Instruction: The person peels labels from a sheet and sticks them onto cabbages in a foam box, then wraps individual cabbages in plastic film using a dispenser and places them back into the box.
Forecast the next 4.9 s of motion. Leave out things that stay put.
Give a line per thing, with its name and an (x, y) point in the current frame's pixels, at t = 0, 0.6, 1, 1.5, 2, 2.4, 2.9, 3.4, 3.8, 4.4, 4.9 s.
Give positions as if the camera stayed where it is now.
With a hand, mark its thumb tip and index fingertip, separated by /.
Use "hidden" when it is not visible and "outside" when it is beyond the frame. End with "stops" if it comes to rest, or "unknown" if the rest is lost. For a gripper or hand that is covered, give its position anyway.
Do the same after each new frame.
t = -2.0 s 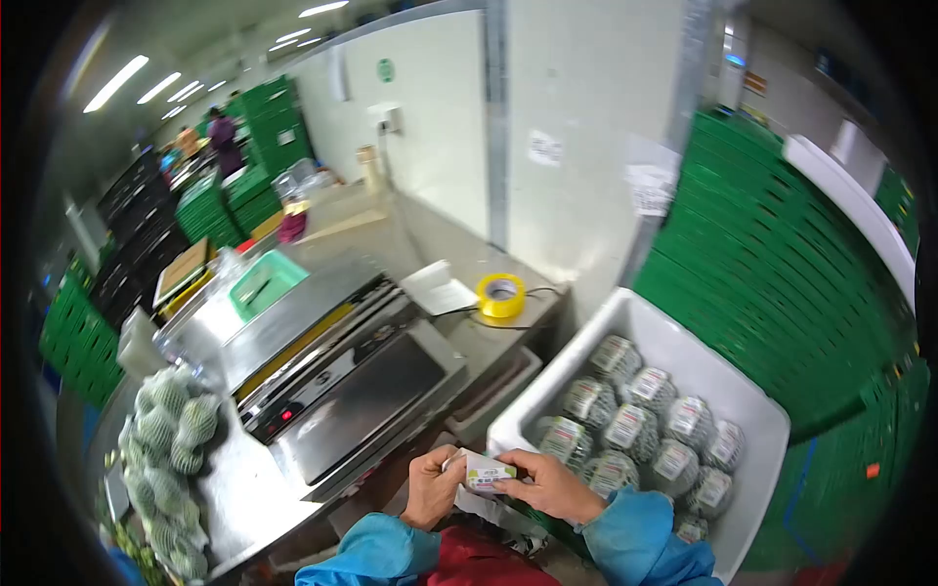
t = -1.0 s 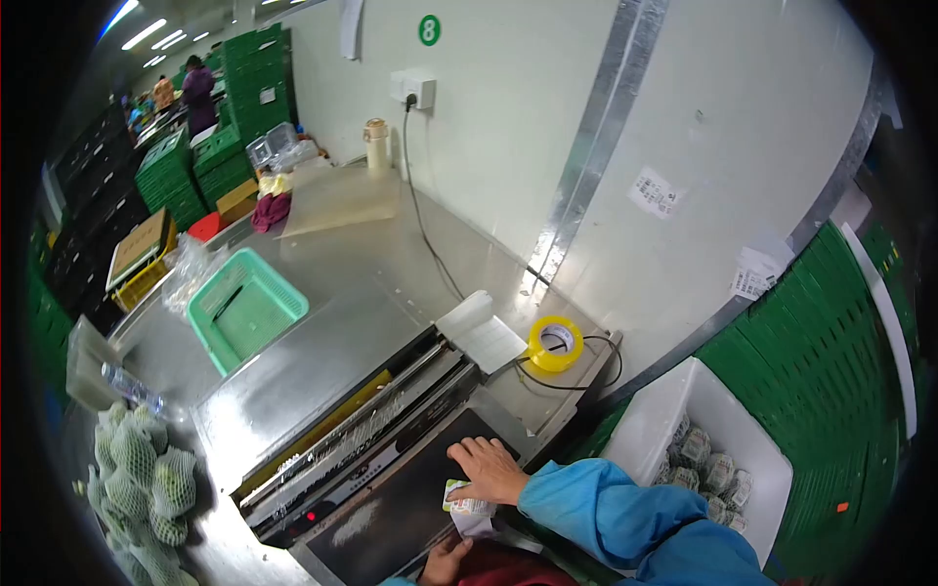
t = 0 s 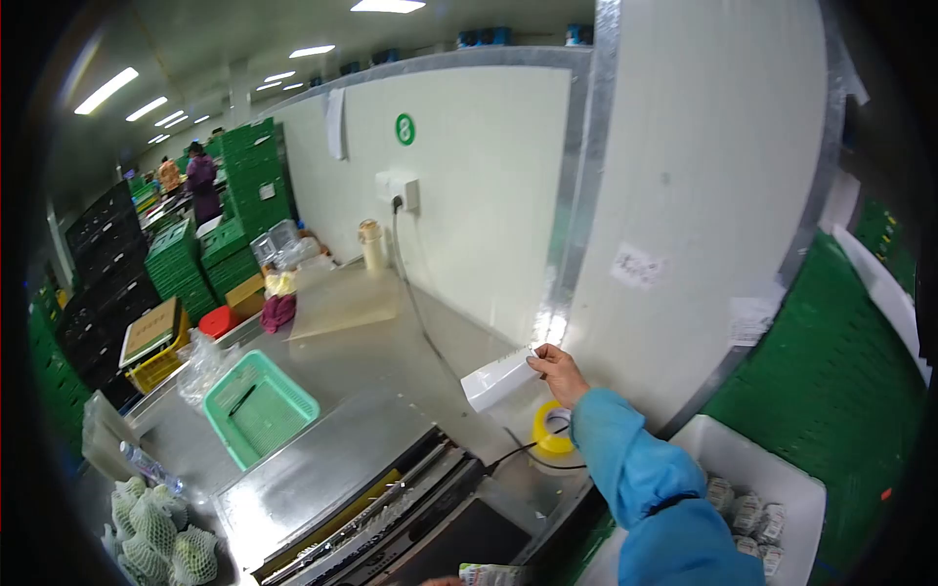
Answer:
white sheet of small green stickers: (500, 379) (585, 473) (592, 527) (581, 564) (603, 570) (586, 553) (550, 553) (572, 574) (584, 579) (575, 585) (589, 570)
left hand: outside/(466, 582) (588, 525)/(588, 512) (637, 560)/(615, 514) (624, 553)/(616, 544) (643, 562)/(638, 556) (646, 542)/(638, 536) (610, 538)/(599, 531) (652, 544)/(642, 541) (665, 550)/(659, 546) (647, 564)/(641, 560) (668, 544)/(661, 536)
right hand: (530, 360)/(531, 360) (677, 537)/(686, 496) (674, 548)/(677, 535) (667, 563)/(662, 557) (681, 567)/(674, 558) (735, 522)/(729, 518) (702, 486)/(703, 485) (718, 502)/(727, 495) (768, 503)/(761, 509) (726, 513)/(726, 510) (753, 518)/(752, 520)

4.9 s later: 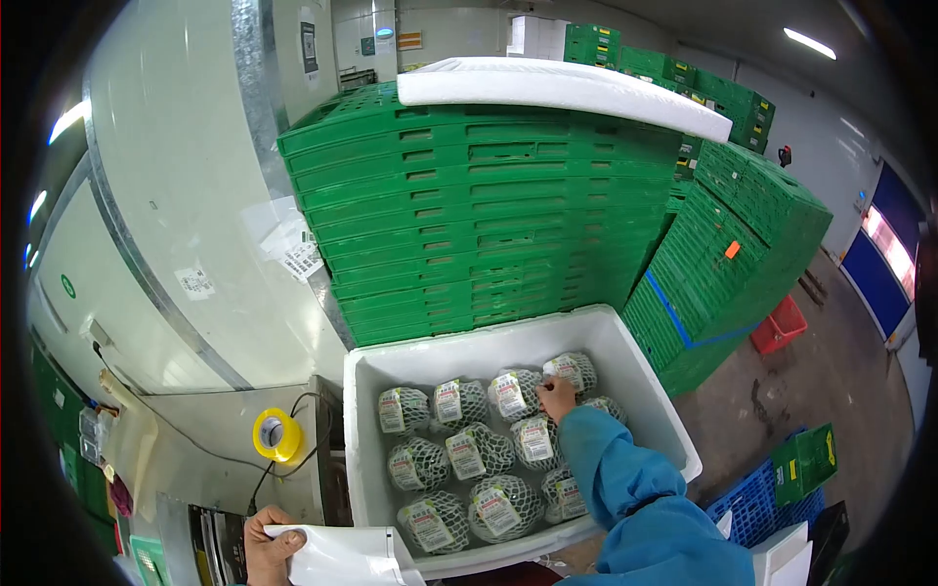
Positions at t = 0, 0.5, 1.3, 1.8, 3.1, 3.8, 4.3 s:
white sheet of small green stickers: (344, 557) (382, 550) (406, 506) (297, 517) (286, 548) (354, 539) (433, 512)
left hand: (300, 533)/(290, 527) (339, 524)/(326, 520) (367, 470)/(358, 469) (241, 500)/(234, 505) (232, 539)/(229, 543) (292, 513)/(282, 517) (389, 482)/(383, 477)
right hand: (536, 388)/(541, 388) (542, 389)/(551, 386) (512, 374)/(491, 370) (430, 427)/(434, 394) (449, 551)/(413, 538) (567, 444)/(569, 439) (605, 419)/(611, 392)

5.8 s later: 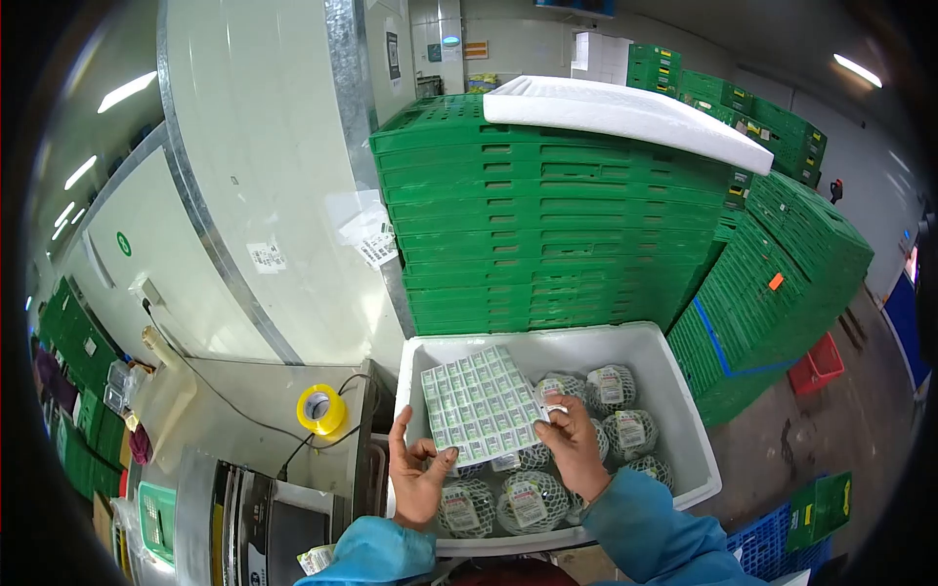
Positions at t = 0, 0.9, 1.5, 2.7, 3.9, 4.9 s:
white sheet of small green stickers: (481, 406) (509, 469) (526, 487) (531, 473) (523, 471) (533, 485)
left hand: (452, 452)/(412, 412) (459, 453)/(457, 447) (495, 458)/(487, 429) (487, 463)/(482, 433) (481, 467)/(481, 439) (514, 462)/(513, 457)
right hand: (539, 429)/(538, 417) (554, 445)/(551, 434) (508, 440)/(512, 436) (631, 376)/(633, 369) (654, 417)/(655, 420) (562, 467)/(568, 450)

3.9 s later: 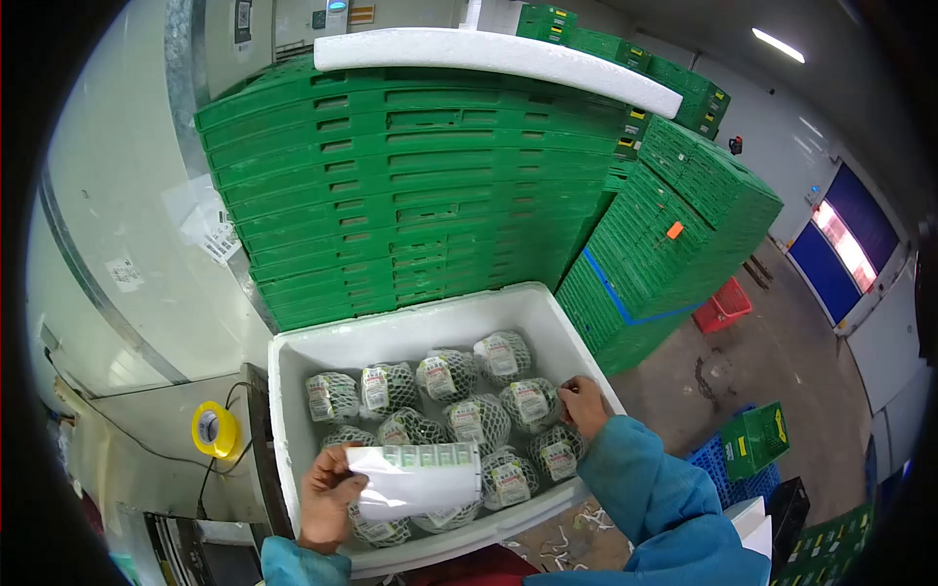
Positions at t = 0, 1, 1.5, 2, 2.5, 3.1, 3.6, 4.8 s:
white sheet of small green stickers: (415, 479) (428, 495) (426, 498) (376, 476) (264, 486) (223, 514) (228, 529) (251, 543)
left hand: (367, 483)/(359, 451) (400, 475)/(398, 468) (407, 462)/(405, 457) (333, 447)/(332, 449) (207, 466)/(207, 464) (173, 501)/(174, 501) (181, 514)/(183, 516) (220, 514)/(223, 515)
right hand: (555, 387)/(557, 389) (455, 472)/(459, 449) (430, 464)/(420, 453) (502, 414)/(498, 411) (470, 403)/(464, 408) (399, 415)/(395, 413) (357, 428)/(355, 410) (322, 519)/(312, 509)

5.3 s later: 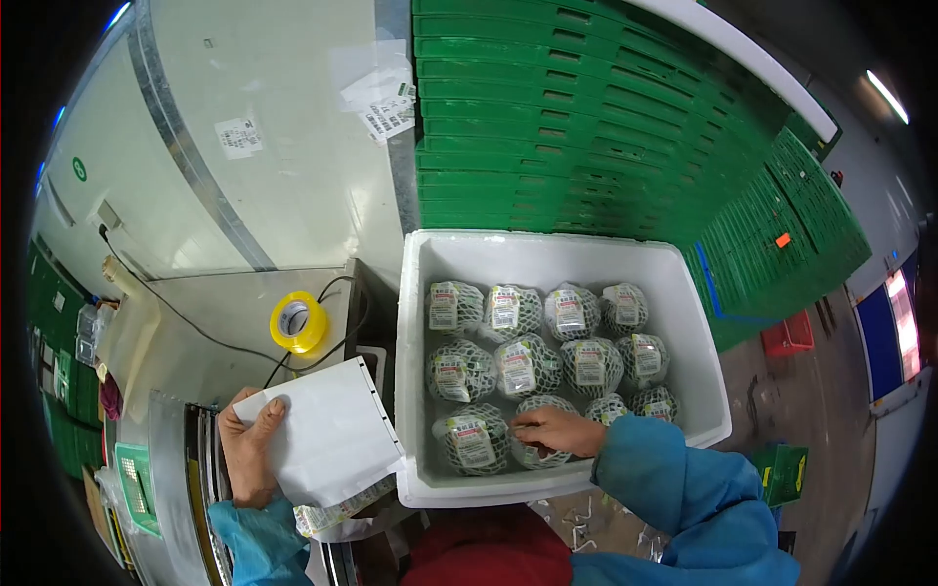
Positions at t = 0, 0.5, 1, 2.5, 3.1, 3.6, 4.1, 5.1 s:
white sheet of small green stickers: (325, 434) (367, 426) (535, 382) (540, 340) (552, 344) (565, 396) (569, 425) (557, 440)
left hand: (280, 402)/(276, 409) (313, 388)/(305, 393) (504, 392)/(506, 379) (491, 392)/(478, 358) (512, 414)/(503, 396) (523, 404)/(512, 394) (531, 410)/(525, 400) (538, 410)/(539, 385)
right hand: (518, 433)/(509, 431) (589, 414)/(583, 407) (593, 371)/(573, 344) (588, 383)/(585, 354) (615, 395)/(612, 381) (612, 400)/(620, 390) (613, 399)/(612, 389) (564, 399)/(557, 389)

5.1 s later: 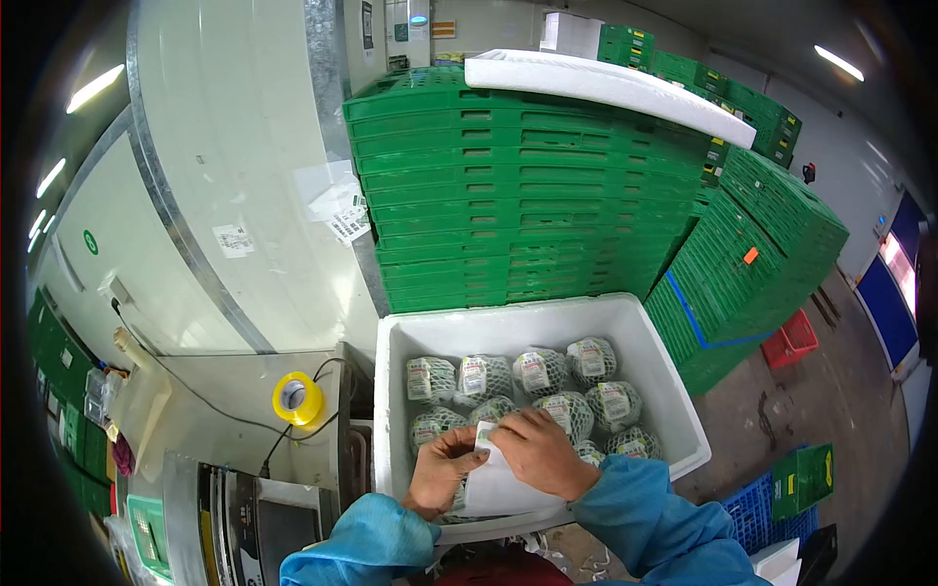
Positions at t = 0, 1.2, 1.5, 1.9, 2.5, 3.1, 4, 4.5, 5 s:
white sheet of small green stickers: (506, 481) (477, 437) (475, 435) (475, 435) (473, 435) (463, 443) (399, 477) (295, 425) (298, 433)
left hand: (487, 457)/(487, 435) (435, 431)/(429, 411) (433, 431)/(426, 411) (434, 429)/(425, 408) (429, 431)/(423, 409) (434, 435)/(432, 412) (372, 460)/(370, 438) (266, 429)/(260, 419) (267, 412)/(259, 397)
right hand: (506, 445)/(496, 437) (616, 458)/(619, 465) (623, 439)/(624, 446) (659, 436)/(650, 426) (663, 434)/(653, 421) (453, 403)/(438, 383) (391, 445)/(367, 396) (536, 421)/(545, 398) (595, 408)/(593, 405)

